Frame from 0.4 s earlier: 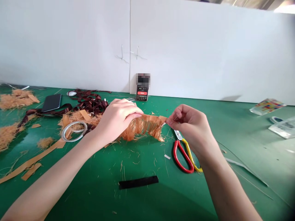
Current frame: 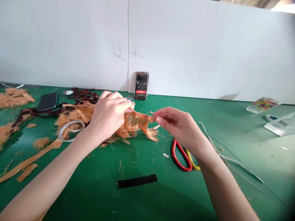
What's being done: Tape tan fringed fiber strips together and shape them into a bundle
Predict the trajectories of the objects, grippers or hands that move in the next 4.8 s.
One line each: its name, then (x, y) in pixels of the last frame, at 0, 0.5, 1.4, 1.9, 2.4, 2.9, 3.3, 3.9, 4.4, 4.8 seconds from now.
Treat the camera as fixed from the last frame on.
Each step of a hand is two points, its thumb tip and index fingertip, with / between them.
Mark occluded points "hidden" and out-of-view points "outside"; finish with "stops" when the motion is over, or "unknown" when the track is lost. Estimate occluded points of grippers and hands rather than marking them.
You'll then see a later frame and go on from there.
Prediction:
tan fringed fiber strip: (130, 123) (129, 122) (129, 123) (130, 124) (130, 133) (129, 134) (134, 133) (141, 133) (118, 138) (117, 142)
left hand: (126, 105)/(132, 113) (127, 103)/(131, 112) (126, 102)/(131, 111) (122, 104)/(131, 111) (136, 118)/(139, 120) (142, 119)/(144, 116) (138, 128)/(148, 111) (143, 122)/(150, 118) (135, 106)/(134, 111) (127, 118)/(125, 113)
right hand: (154, 119)/(154, 118) (151, 116)/(150, 115) (152, 118)/(150, 114) (150, 119)/(149, 116) (148, 121)/(154, 114) (148, 120)/(150, 117) (149, 121)/(151, 114) (150, 119)/(154, 114) (146, 127)/(152, 120) (148, 134)/(156, 123)

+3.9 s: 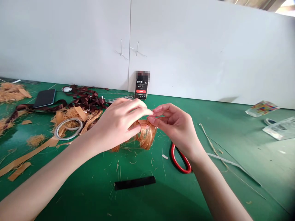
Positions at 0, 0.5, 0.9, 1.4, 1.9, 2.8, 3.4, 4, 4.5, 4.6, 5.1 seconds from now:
tan fringed fiber strip: (141, 133) (117, 137) (115, 141) (121, 140) (140, 138) (121, 148) (122, 138) (139, 138) (123, 148) (123, 148) (123, 145)
left hand: (143, 121)/(150, 117) (135, 105)/(134, 109) (126, 118)/(125, 112) (130, 107)/(136, 103) (150, 150)/(147, 115) (138, 127)/(141, 127) (123, 117)/(128, 119) (149, 140)/(150, 125) (148, 127)/(146, 132) (147, 127)/(147, 132) (136, 120)/(144, 115)
right hand: (150, 118)/(154, 114) (146, 127)/(152, 120) (148, 134)/(157, 123) (152, 125)/(161, 119) (151, 126)/(161, 120) (147, 131)/(154, 124) (155, 123)/(165, 120) (154, 122)/(163, 120) (149, 133)/(155, 126) (149, 127)/(153, 127) (146, 131)/(152, 121)

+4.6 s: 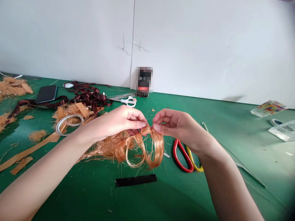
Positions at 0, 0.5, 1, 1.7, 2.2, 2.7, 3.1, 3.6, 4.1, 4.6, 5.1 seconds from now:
tan fringed fiber strip: (124, 145) (124, 143) (137, 143) (145, 141) (126, 139) (125, 143) (130, 145) (134, 141) (131, 147) (132, 145) (132, 144)
left hand: (149, 124)/(148, 130) (138, 117)/(146, 112) (149, 127)/(145, 118) (145, 133)/(153, 117) (141, 110)/(144, 109) unknown
right hand: (152, 124)/(155, 125) (148, 129)/(154, 119) (154, 118)/(161, 114) (153, 122)/(159, 115) (152, 125)/(157, 117) (155, 130)/(160, 120) (155, 122)/(161, 115) (155, 122)/(160, 115) (157, 119)/(163, 114) stops

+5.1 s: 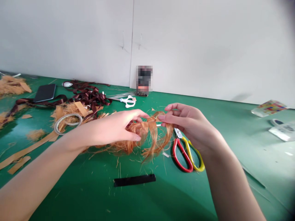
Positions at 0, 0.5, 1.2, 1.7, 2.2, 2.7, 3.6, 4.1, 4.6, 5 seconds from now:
tan fringed fiber strip: (131, 143) (131, 145) (130, 142) (130, 142) (136, 140) (130, 142) (125, 144) (125, 145) (128, 146) (132, 151)
left hand: (143, 137)/(149, 118) (140, 136)/(144, 115) (139, 134)/(145, 118) (139, 132)/(146, 118) (142, 133)/(147, 114) (147, 125)/(146, 113) (137, 110)/(139, 108) (127, 125)/(135, 120) (149, 126)/(143, 122) (142, 139)/(140, 136)
right hand: (159, 117)/(166, 112) (158, 117)/(165, 113) (159, 115)/(167, 112) (159, 114)/(168, 112) (158, 115)/(167, 113) (157, 117)/(166, 113) (154, 128)/(160, 122) stops

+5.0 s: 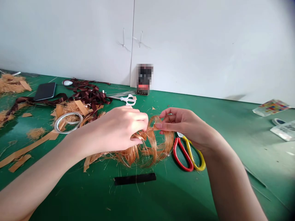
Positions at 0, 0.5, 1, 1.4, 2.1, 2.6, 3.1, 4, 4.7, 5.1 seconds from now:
tan fringed fiber strip: (131, 150) (130, 146) (133, 151) (145, 147) (130, 142) (132, 146) (129, 143) (128, 145) (128, 147) (127, 140)
left hand: (142, 138)/(140, 135) (142, 128)/(141, 134) (150, 140)/(144, 133) (144, 137)/(142, 134) (140, 121)/(140, 125) (143, 135)/(142, 136) (138, 130)/(140, 134) (143, 130)/(137, 137) (146, 132)/(139, 138) (132, 122)/(131, 131)

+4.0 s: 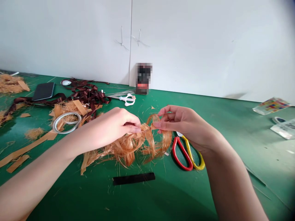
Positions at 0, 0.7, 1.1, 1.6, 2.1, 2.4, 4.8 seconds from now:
tan fringed fiber strip: (127, 144) (127, 147) (125, 139) (128, 137) (124, 131) (133, 117) (127, 120)
left hand: (142, 129)/(136, 137) (144, 131)/(137, 138) (131, 121)/(130, 131) (133, 106)/(138, 99) (134, 109)/(140, 111) (128, 103)/(129, 89) (109, 97)/(107, 91)
right hand: (152, 124)/(159, 120) (150, 125)/(156, 121) (153, 120)/(156, 124) (156, 118)/(164, 113) (177, 112)/(178, 100) (193, 109)/(203, 100) (154, 130)/(162, 130)

